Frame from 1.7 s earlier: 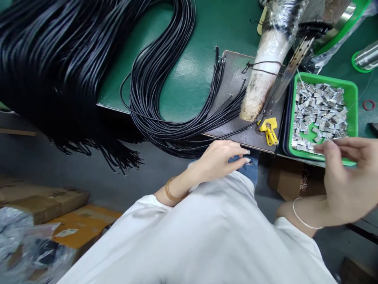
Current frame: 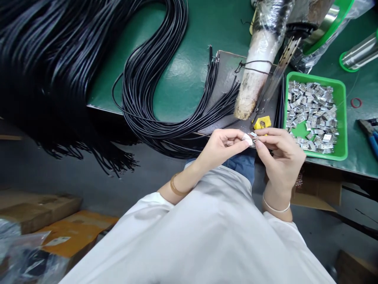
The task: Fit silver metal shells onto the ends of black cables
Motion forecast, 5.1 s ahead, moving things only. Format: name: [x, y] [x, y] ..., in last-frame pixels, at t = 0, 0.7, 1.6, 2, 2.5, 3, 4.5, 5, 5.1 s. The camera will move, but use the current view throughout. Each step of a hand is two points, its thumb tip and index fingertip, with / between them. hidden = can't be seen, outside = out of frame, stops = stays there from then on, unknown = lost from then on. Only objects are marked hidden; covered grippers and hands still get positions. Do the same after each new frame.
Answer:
silver metal shell: [253, 135] [269, 132] [258, 130] [254, 130] stops
left hand: [256, 147]/[251, 145] [254, 146]/[255, 145] [250, 138]/[251, 137] [247, 139]/[250, 138] [249, 142]/[252, 142] [247, 144]/[246, 142] stops
right hand: [257, 141]/[256, 141] [275, 142]/[272, 137] [258, 142]/[261, 143] [253, 144]/[256, 145] [252, 144]/[254, 145] [248, 146]/[247, 145] stops

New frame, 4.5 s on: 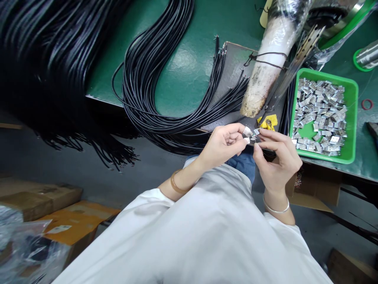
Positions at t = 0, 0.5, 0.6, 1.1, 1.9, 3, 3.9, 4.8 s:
black cable: [241, 138] [242, 140] [242, 140] [237, 141] [235, 138] [238, 140] [238, 135] [240, 130]
silver metal shell: [256, 132] [257, 131] [258, 131] [256, 132] [264, 136] [257, 131] [263, 133] [261, 126]
left hand: [252, 142]/[250, 140] [253, 144]/[251, 142] [253, 144]/[251, 142] [252, 148]/[252, 149] [253, 140]/[250, 142] [253, 145]/[255, 145] [257, 137]/[252, 142] [255, 131]/[254, 132]
right hand: [254, 146]/[256, 145] [255, 146]/[256, 144] [254, 146]/[255, 144] [253, 147]/[251, 144] [262, 146]/[266, 145] [255, 146]/[255, 143] [263, 147]/[266, 146] [260, 141]/[262, 140]

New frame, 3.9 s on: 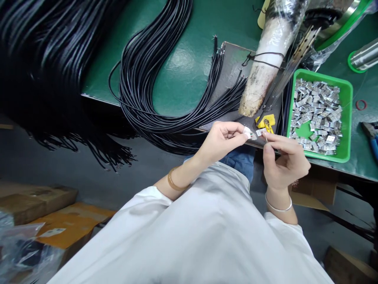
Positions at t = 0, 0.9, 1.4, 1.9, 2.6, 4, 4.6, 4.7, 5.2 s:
black cable: [236, 134] [238, 129] [238, 126] [238, 128] [238, 131] [237, 130] [235, 132] [235, 132] [236, 135]
left hand: [254, 137]/[250, 141] [252, 130]/[252, 132] [255, 128]/[254, 131] [254, 130]/[253, 132] [253, 131]/[252, 135] [256, 130]/[253, 134] [252, 132]/[249, 135] [253, 132]/[249, 135] [252, 135]/[249, 141]
right hand: [261, 146]/[263, 145] [258, 140]/[260, 139] [259, 140]/[262, 138] [259, 136]/[261, 135] [257, 136]/[259, 137] [258, 136]/[262, 135] [255, 143]/[258, 146] [256, 142]/[258, 144] [261, 148]/[262, 147]

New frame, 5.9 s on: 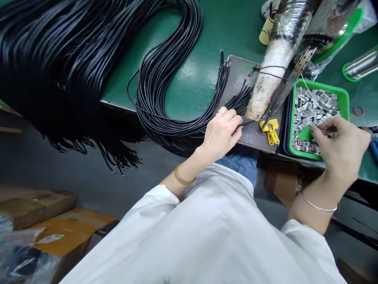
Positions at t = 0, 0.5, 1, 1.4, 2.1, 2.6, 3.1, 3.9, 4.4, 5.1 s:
black cable: [243, 125] [248, 154] [241, 145] [245, 148] [247, 150] [244, 141] [243, 135] [244, 132] [243, 136] [244, 133]
silver metal shell: hidden hidden [293, 150] [259, 144] [260, 141] [263, 142] [261, 133] [265, 128] [262, 132] [263, 130]
left hand: [239, 126]/[239, 128] [261, 161]/[264, 155] [254, 150]/[251, 144] [265, 156]/[257, 156] [264, 159]/[262, 156] [262, 143]/[256, 145] [266, 137]/[259, 139] [260, 129]/[258, 135] [260, 135]/[258, 137] [259, 133]/[258, 135]
right hand: [315, 130]/[320, 129] [309, 134]/[315, 134] [291, 152]/[301, 156] [263, 151]/[262, 149] [264, 148]/[263, 148] [263, 149]/[268, 147] [261, 146]/[263, 148] [262, 143]/[265, 146] [263, 146]/[266, 147] [264, 141]/[266, 140]

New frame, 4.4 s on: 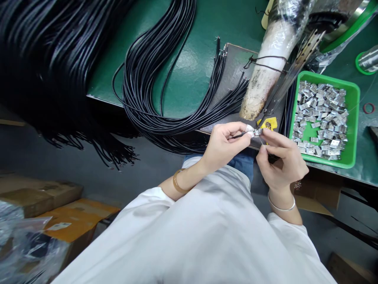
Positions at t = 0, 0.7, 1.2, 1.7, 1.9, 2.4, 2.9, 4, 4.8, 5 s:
black cable: [237, 136] [239, 132] [239, 133] [238, 136] [243, 150] [236, 138] [240, 136] [232, 153] [232, 150] [232, 150]
silver metal shell: [258, 133] [259, 131] [259, 132] [259, 135] [262, 144] [260, 137] [260, 130] [250, 150] [256, 142] [256, 142]
black cable: hidden hidden hidden hidden hidden hidden hidden hidden [216, 96] [192, 66]
left hand: [256, 136]/[254, 138] [255, 133]/[253, 136] [255, 134]/[254, 136] [254, 137]/[256, 140] [253, 149]/[261, 148] [250, 138]/[253, 141] [251, 132]/[256, 132] [242, 153]/[244, 157] [209, 103]/[214, 100] [202, 96]/[204, 83]
right hand: [259, 147]/[261, 150] [260, 142]/[262, 142] [259, 141]/[262, 141] [261, 144]/[264, 145] [268, 138]/[273, 137] [282, 144]/[288, 140] [259, 139]/[259, 137] [325, 144]/[332, 140] [321, 139]/[331, 139] [335, 141]/[347, 142]

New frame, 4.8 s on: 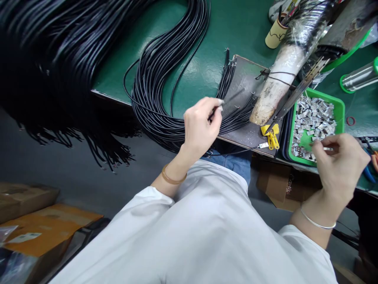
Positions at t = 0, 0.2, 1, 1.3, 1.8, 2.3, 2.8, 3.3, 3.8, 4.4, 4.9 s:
black cable: [227, 101] [214, 73] [247, 144] [248, 146] [249, 148] [244, 143] [245, 137] stops
silver metal shell: hidden hidden [264, 139] [261, 142] [263, 141] [280, 138] [264, 138] stops
left hand: [221, 108]/[224, 104] [220, 101]/[221, 89] [267, 150]/[261, 148] [271, 150]/[260, 158] [271, 157]/[257, 163] [265, 147]/[262, 147] [265, 140]/[261, 142] [263, 137]/[259, 141] [262, 137]/[258, 141] [261, 136]/[261, 139] [261, 138]/[262, 141]
right hand: [315, 145]/[323, 145] [328, 147]/[338, 148] [268, 145]/[267, 143] [265, 148]/[266, 146] [263, 151]/[265, 149] [284, 152]/[286, 145] [264, 148]/[269, 150] [264, 146]/[269, 144] stops

